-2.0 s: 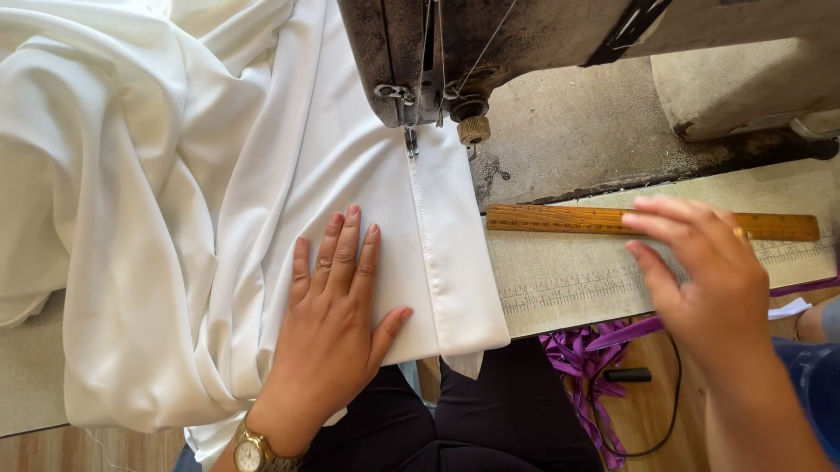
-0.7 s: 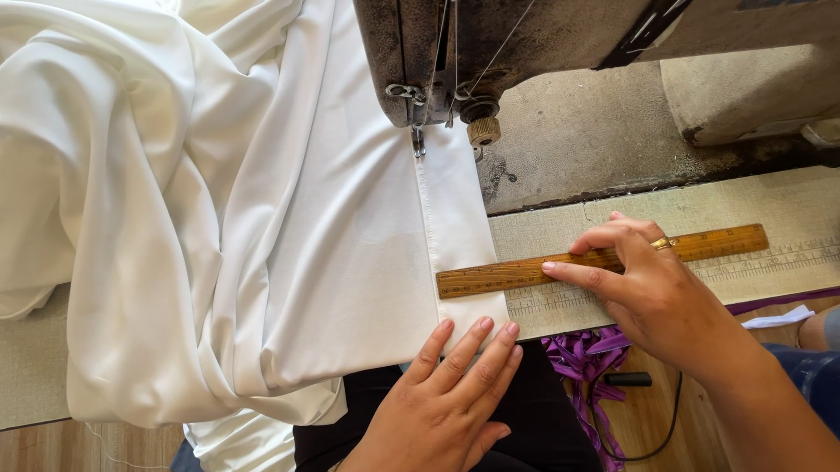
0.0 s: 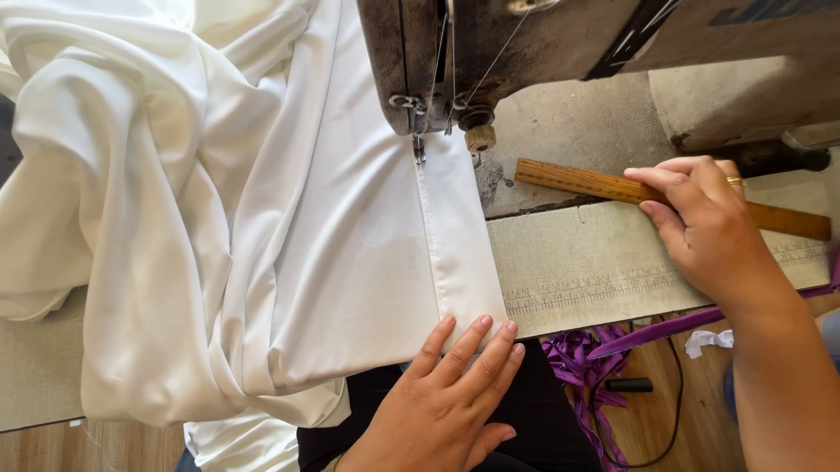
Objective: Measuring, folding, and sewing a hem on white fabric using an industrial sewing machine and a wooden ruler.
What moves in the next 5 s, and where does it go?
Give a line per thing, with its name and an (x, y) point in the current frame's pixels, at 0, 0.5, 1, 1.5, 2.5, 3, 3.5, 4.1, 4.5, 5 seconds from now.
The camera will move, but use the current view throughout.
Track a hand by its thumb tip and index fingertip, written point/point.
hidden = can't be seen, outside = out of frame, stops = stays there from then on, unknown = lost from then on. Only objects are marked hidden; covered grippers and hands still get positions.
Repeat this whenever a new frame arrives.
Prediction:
white fabric: (260, 212) (254, 203) (267, 199) (272, 187) (268, 212) (273, 224) (270, 225) (272, 223) (270, 220) (278, 216)
left hand: (516, 431)/(523, 351) (380, 98)/(400, 98) (403, 102)/(420, 70) (398, 64)/(405, 33) (381, 312)/(353, 239) (371, 328)/(334, 259) (438, 384)/(432, 350) (428, 383)/(425, 357) (453, 418)/(443, 453) (479, 359)/(454, 281)
right hand: (644, 210)/(630, 175) (486, 362)/(449, 337) (489, 358)/(448, 339) (470, 293)/(434, 277) (477, 385)/(479, 332) (487, 384)/(513, 409) (489, 382)/(513, 397) (503, 384)/(506, 346) (492, 381)/(495, 364) (510, 389)/(511, 377)

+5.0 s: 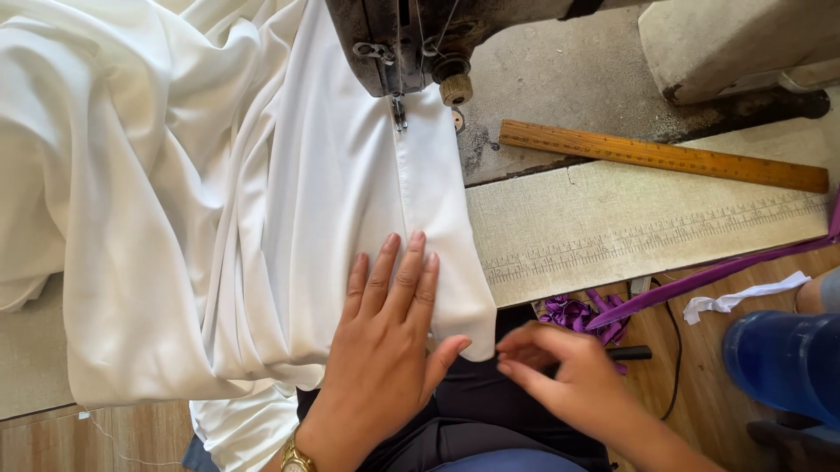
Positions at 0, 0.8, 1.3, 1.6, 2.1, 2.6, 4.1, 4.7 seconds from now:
wooden ruler: (664, 156) (601, 181) (573, 200) (572, 200) (574, 202) (612, 165) (624, 197) (579, 198)
white fabric: (249, 197) (238, 183) stops
left hand: (470, 334)/(439, 256) (504, 380)/(501, 285) (506, 388)/(500, 292) (504, 390)/(500, 293) (489, 354)/(463, 283) (503, 330)/(502, 249) (457, 314)/(463, 234) (475, 387)/(498, 298)
right hand: (505, 363)/(506, 352) (596, 200)/(574, 181) (566, 216)/(532, 208) (565, 216)/(532, 209) (567, 215)/(531, 210) (616, 179)/(592, 147) (623, 213)/(592, 193) (581, 212)/(523, 211)

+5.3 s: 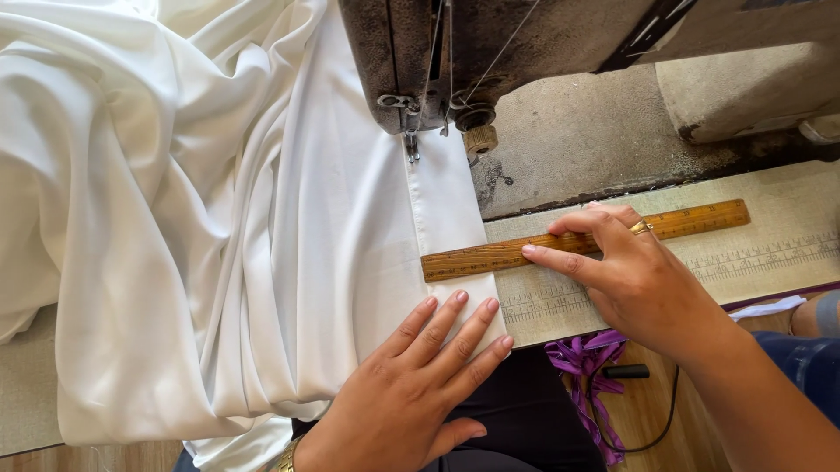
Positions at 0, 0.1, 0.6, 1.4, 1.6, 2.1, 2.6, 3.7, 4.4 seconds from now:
wooden ruler: (585, 240) (586, 240) (588, 241) (629, 204) (636, 205) stops
left hand: (485, 430)/(510, 342) (487, 432)/(509, 342) (489, 428)/(511, 342) (433, 400)/(419, 372) (452, 395)/(445, 366) (432, 331)/(440, 284) (456, 348)/(413, 253) (444, 261)/(414, 266) (444, 275)/(421, 243)
right hand: (578, 251)/(527, 251) (577, 251)/(527, 251) (571, 254)/(527, 251) (603, 214)/(581, 188) (606, 270)/(599, 256) (476, 385)/(465, 355) (486, 390)/(486, 375) (478, 398)/(484, 396) (480, 401)/(490, 400)

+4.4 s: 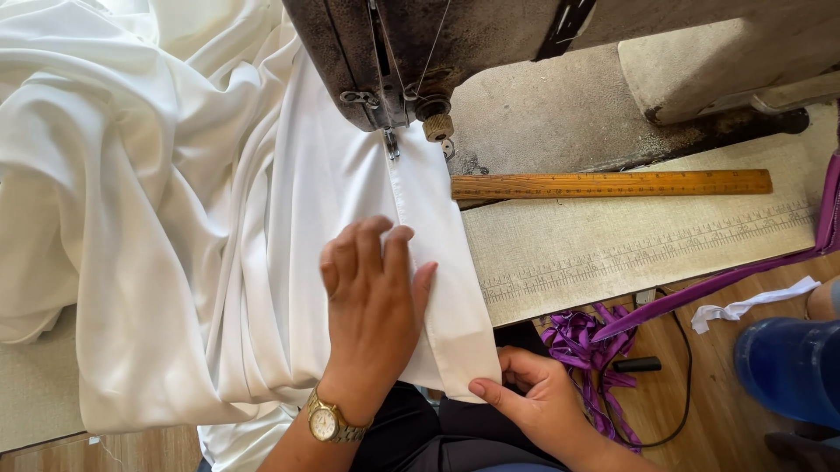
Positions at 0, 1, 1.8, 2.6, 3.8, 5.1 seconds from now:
wooden ruler: (610, 185) (585, 201) (563, 218) (613, 167) stops
left hand: (430, 263)/(405, 234) (487, 358)/(487, 276) (488, 371)/(488, 290) (478, 360)/(475, 294) (401, 293)/(409, 233) (426, 345)/(440, 325)
right hand: (475, 386)/(484, 385) (552, 221)/(533, 204) (534, 235)/(501, 236) (562, 193)/(546, 170) (456, 286)/(425, 274) (471, 329)/(457, 319)

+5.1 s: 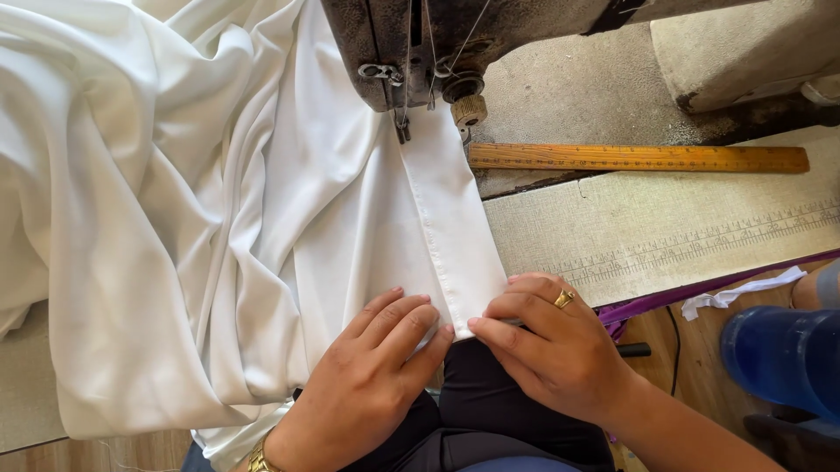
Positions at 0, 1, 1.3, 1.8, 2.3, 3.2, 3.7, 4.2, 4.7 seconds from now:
wooden ruler: (638, 159) (638, 159) (638, 159) (638, 159) (638, 159) (638, 159) (619, 182) (599, 223) (596, 222)
white fabric: (243, 210) (231, 205) (239, 193) (239, 189) (235, 210) (237, 208) stops
left hand: (437, 349)/(451, 328) (318, 113)/(351, 85) (370, 33)/(398, 17) (321, 45)/(333, 5) (414, 302)/(378, 215) (454, 342)/(464, 323) (466, 359)/(505, 325) (463, 361)/(505, 327) (493, 365)/(504, 319)
right hand: (485, 332)/(470, 321) (446, 319)/(430, 271) (436, 352)/(413, 307) (444, 355)/(423, 308) (470, 355)/(461, 319) (598, 223)/(596, 189) (610, 202)/(583, 181) (601, 236)/(547, 235) (587, 237)/(543, 236)

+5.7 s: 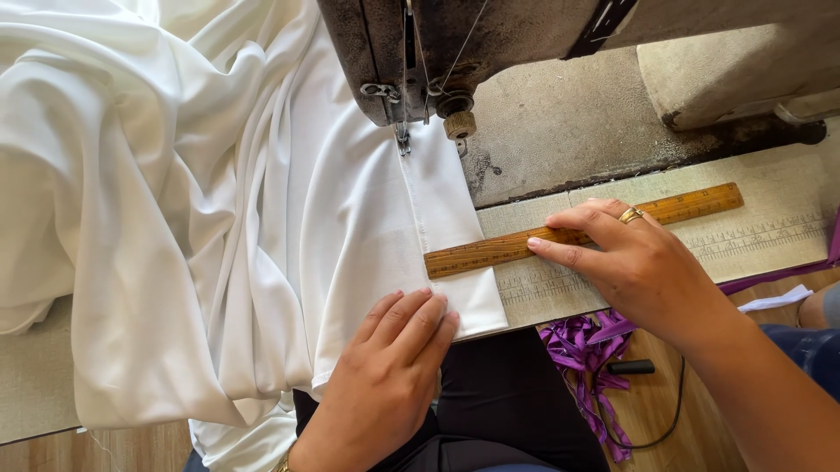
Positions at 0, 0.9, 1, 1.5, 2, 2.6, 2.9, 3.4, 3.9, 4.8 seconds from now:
wooden ruler: (584, 229) (628, 191) stops
white fabric: (247, 210) (240, 202) (241, 203) (248, 198) (247, 194) (240, 193) (243, 199) (231, 204) (214, 225) (244, 195)
left hand: (437, 350)/(456, 317) (402, 308)/(432, 275) (407, 304)/(431, 267) (411, 296)/(433, 253) (403, 265)/(422, 222) (342, 117)/(359, 88) (357, 42)/(362, 11) (354, 138)/(348, 143) (370, 197)/(375, 199) (425, 259)/(435, 243)
right hand: (577, 240)/(533, 242) (460, 361)/(437, 330) (462, 359)/(439, 331) (459, 332)/(438, 321) (446, 307)/(431, 292) (430, 285)/(421, 259) (431, 285)/(420, 257) (433, 283)/(416, 255) (434, 274)/(420, 252) (471, 265)/(453, 244)

